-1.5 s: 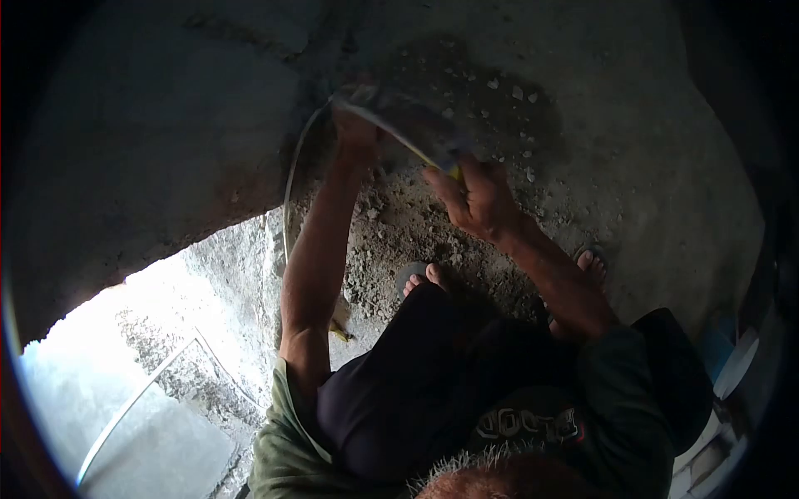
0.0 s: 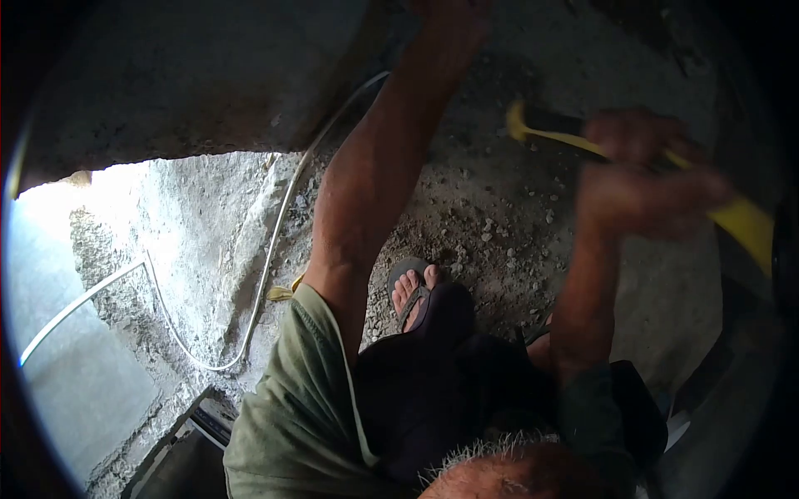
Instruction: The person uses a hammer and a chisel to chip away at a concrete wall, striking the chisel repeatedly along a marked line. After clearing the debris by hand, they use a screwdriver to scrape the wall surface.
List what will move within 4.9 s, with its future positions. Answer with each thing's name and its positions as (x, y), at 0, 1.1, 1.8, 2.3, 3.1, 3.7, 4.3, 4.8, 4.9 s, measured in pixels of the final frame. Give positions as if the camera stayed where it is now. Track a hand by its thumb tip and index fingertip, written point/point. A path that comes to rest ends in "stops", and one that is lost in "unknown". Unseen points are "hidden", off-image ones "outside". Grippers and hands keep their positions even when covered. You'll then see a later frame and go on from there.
yellow-handled claw hammer: (712, 200) (559, 141) (621, 172) (623, 205) (593, 128) (720, 104) (708, 169) hidden hidden
red-handled chisel: hidden (472, 120) (465, 51) (449, 20) (468, 71) outside outside outside hidden
left hand: outside (470, 85)/(483, 96) (456, 18)/(470, 35) (444, 5)/(453, 9) (476, 42)/(479, 61) unknown
right hand: (669, 139)/(627, 116) (548, 136)/(543, 152) (611, 182)/(580, 179) (574, 174)/(551, 169) (585, 142)/(560, 144) (716, 129)/(698, 158) (693, 177)/(684, 181) unknown

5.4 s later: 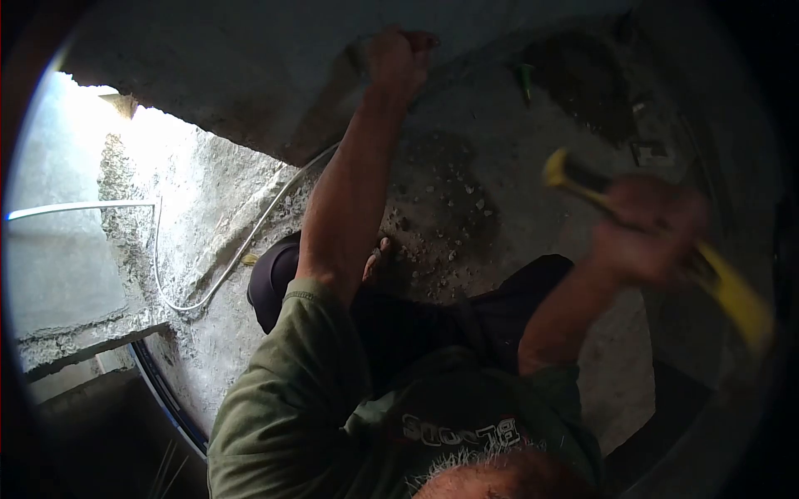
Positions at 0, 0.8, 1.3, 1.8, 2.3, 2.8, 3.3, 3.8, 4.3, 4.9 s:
yellow-handled claw hammer: (704, 264) (607, 253) (699, 266) (501, 187) (675, 310) (545, 130) (500, 97) (538, 86) (501, 194) (629, 362)
red-handled chisel: (413, 40) (410, 49) (407, 42) (416, 111) (411, 53) (408, 27) (406, 17) (407, 8) (402, 94) (387, 73)
left hand: (398, 24)/(409, 30) (393, 28)/(405, 39) (389, 24)/(407, 30) (411, 87)/(419, 97) (395, 31)/(398, 49) (393, 15)/(396, 24) (391, 7)/outside (394, 5)/(406, 6) (397, 69)/(402, 80) (378, 44)/(385, 56)
right hand: (679, 208)/(653, 209) (572, 204)/(564, 188) (697, 231)/(674, 201) (477, 204)/(482, 219) (645, 258)/(623, 273) (503, 145)/(506, 164) (463, 130)/(473, 141) (518, 107)/(521, 120) (470, 207)/(476, 229) (615, 289)/(578, 289)

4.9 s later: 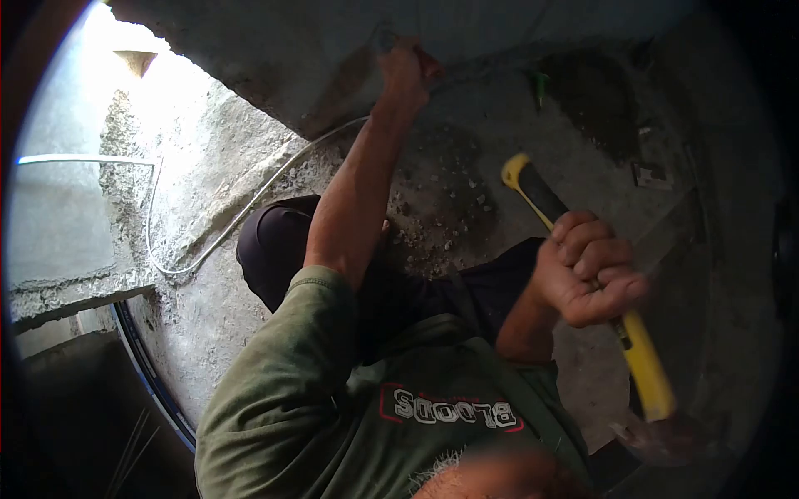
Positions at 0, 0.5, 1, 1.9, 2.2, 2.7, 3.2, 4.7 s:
yellow-handled claw hammer: (628, 333) (577, 251) (489, 183) (488, 203) (474, 207) (514, 243) (490, 215) (701, 221)
red-handled chisel: (421, 59) (423, 53) (417, 96) (419, 67) (409, 74) (409, 72) (420, 71) (436, 20)
left hand: (417, 31)/(422, 43) (419, 30)/(422, 41) (421, 73)/(422, 84) (412, 40)/(418, 53) (406, 48)/(411, 61) (404, 46)/(407, 63) (421, 47)/(425, 60) (419, 11)/(427, 17)
right hand: (617, 266)/(584, 265) (535, 173)/(516, 194) (466, 188)/(466, 210) (453, 176)/(452, 191) (446, 184)/(451, 193) (465, 192)/(468, 205) (446, 184)/(459, 181) (718, 285)/(678, 173)

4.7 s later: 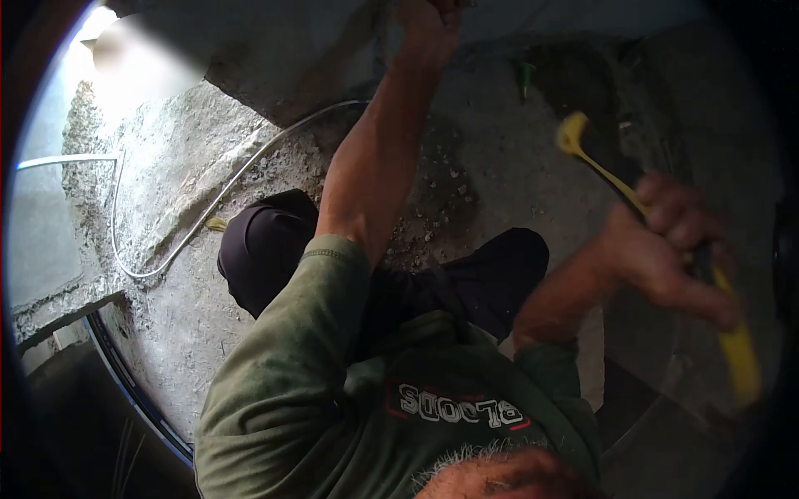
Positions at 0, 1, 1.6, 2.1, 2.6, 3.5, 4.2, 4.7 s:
yellow-handled claw hammer: (712, 274) (658, 222) (505, 182) (575, 212) (528, 162) (618, 304) (622, 283) (657, 279)
red-handled chisel: (444, 6) (432, 13) (430, 62) (426, 22) (427, 72) (420, 50) (437, 41) (440, 38)
left hand: outside/(435, 1) outside/(421, 12) (432, 40)/(435, 58) (421, 0)/(418, 18) (419, 47)/(428, 63) (418, 24)/(423, 45) (428, 14)/(440, 28) (426, 15)/(442, 26)
right hand: (714, 323)/(705, 236) (627, 172)/(577, 144) (494, 196)/(485, 206) (519, 181)/(510, 156) (499, 156)/(486, 171) (619, 314)/(601, 271) (619, 252)/(579, 225) (655, 261)/(623, 232)

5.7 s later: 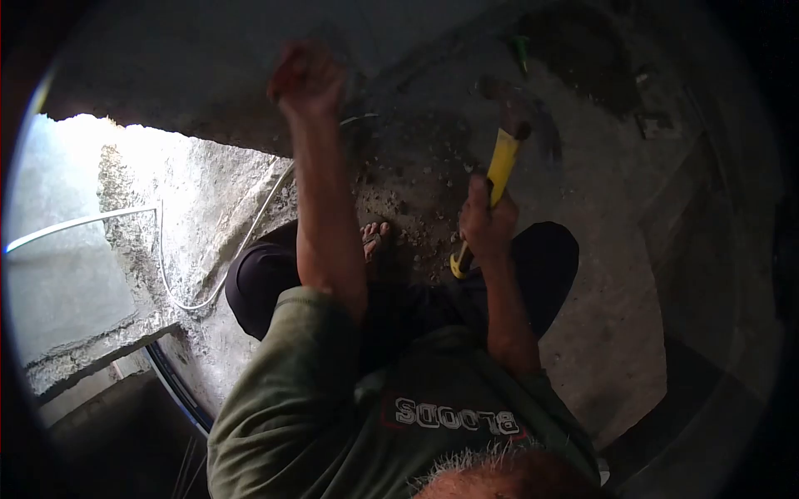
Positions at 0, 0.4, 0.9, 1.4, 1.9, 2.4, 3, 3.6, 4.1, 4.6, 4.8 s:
yellow-handled claw hammer: (501, 168) (579, 228) (540, 201) (454, 129) (443, 136) (521, 197) (438, 125) (439, 132) (519, 190) (532, 266) (444, 115)
red-handled chisel: (288, 72) (368, 70) (351, 48) (346, 33) (361, 39) (349, 32) (355, 41) (345, 50) (385, 58) (362, 27) (354, 27)
left hand: (283, 45)/(289, 53) (362, 44)/(368, 66) (339, 23)/(341, 46) (330, 16)/(342, 34) (345, 18)/(364, 31) (332, 19)/(340, 40) (331, 20)/(342, 28) (332, 25)/(333, 46) (369, 30)/(384, 50) (346, 9)/(352, 24) (338, 7)/(345, 24)
right hand: (473, 178)/(468, 191) (551, 246)/(518, 187) (506, 210)/(493, 220) (422, 139)/(429, 153) (407, 159)/(415, 166) (476, 174)/(464, 170) (414, 157)/(429, 174) (426, 151)/(434, 169) (477, 193)/(479, 210) (469, 212)/(469, 209) (422, 129)/(426, 141)

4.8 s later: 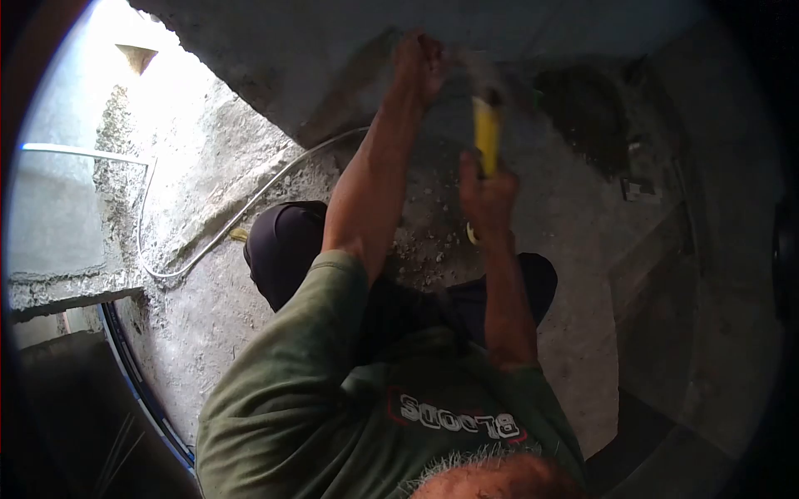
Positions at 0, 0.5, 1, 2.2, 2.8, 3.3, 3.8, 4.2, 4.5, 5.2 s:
yellow-handled claw hammer: (487, 140) (557, 151) (498, 185) (565, 171) (629, 168) (544, 127) (514, 130) (538, 200) (577, 220) (516, 125)
red-handled chisel: (427, 46) (437, 37) (433, 99) (446, 39) (455, 26) (455, 18) (455, 23) (445, 109) (442, 60) (467, 33)
left hand: (418, 25)/(422, 41) (427, 19)/(439, 31) (428, 71)/(439, 85) (431, 16)/(433, 35) (436, 10)/(450, 21) (436, 5)/(449, 13) (438, 9)/(460, 27) (445, 89)/(450, 103) (440, 34)/(441, 54) (447, 21)/(464, 36)
right hand: (467, 146)/(466, 157) (520, 137)/(516, 162) (475, 196)/(477, 210) (526, 164)/(525, 176) (585, 153)/(587, 161) (508, 142)/(514, 152) (480, 143)/(480, 162) (513, 213)/(510, 238) (551, 229)/(530, 245) (496, 135)/(488, 156)

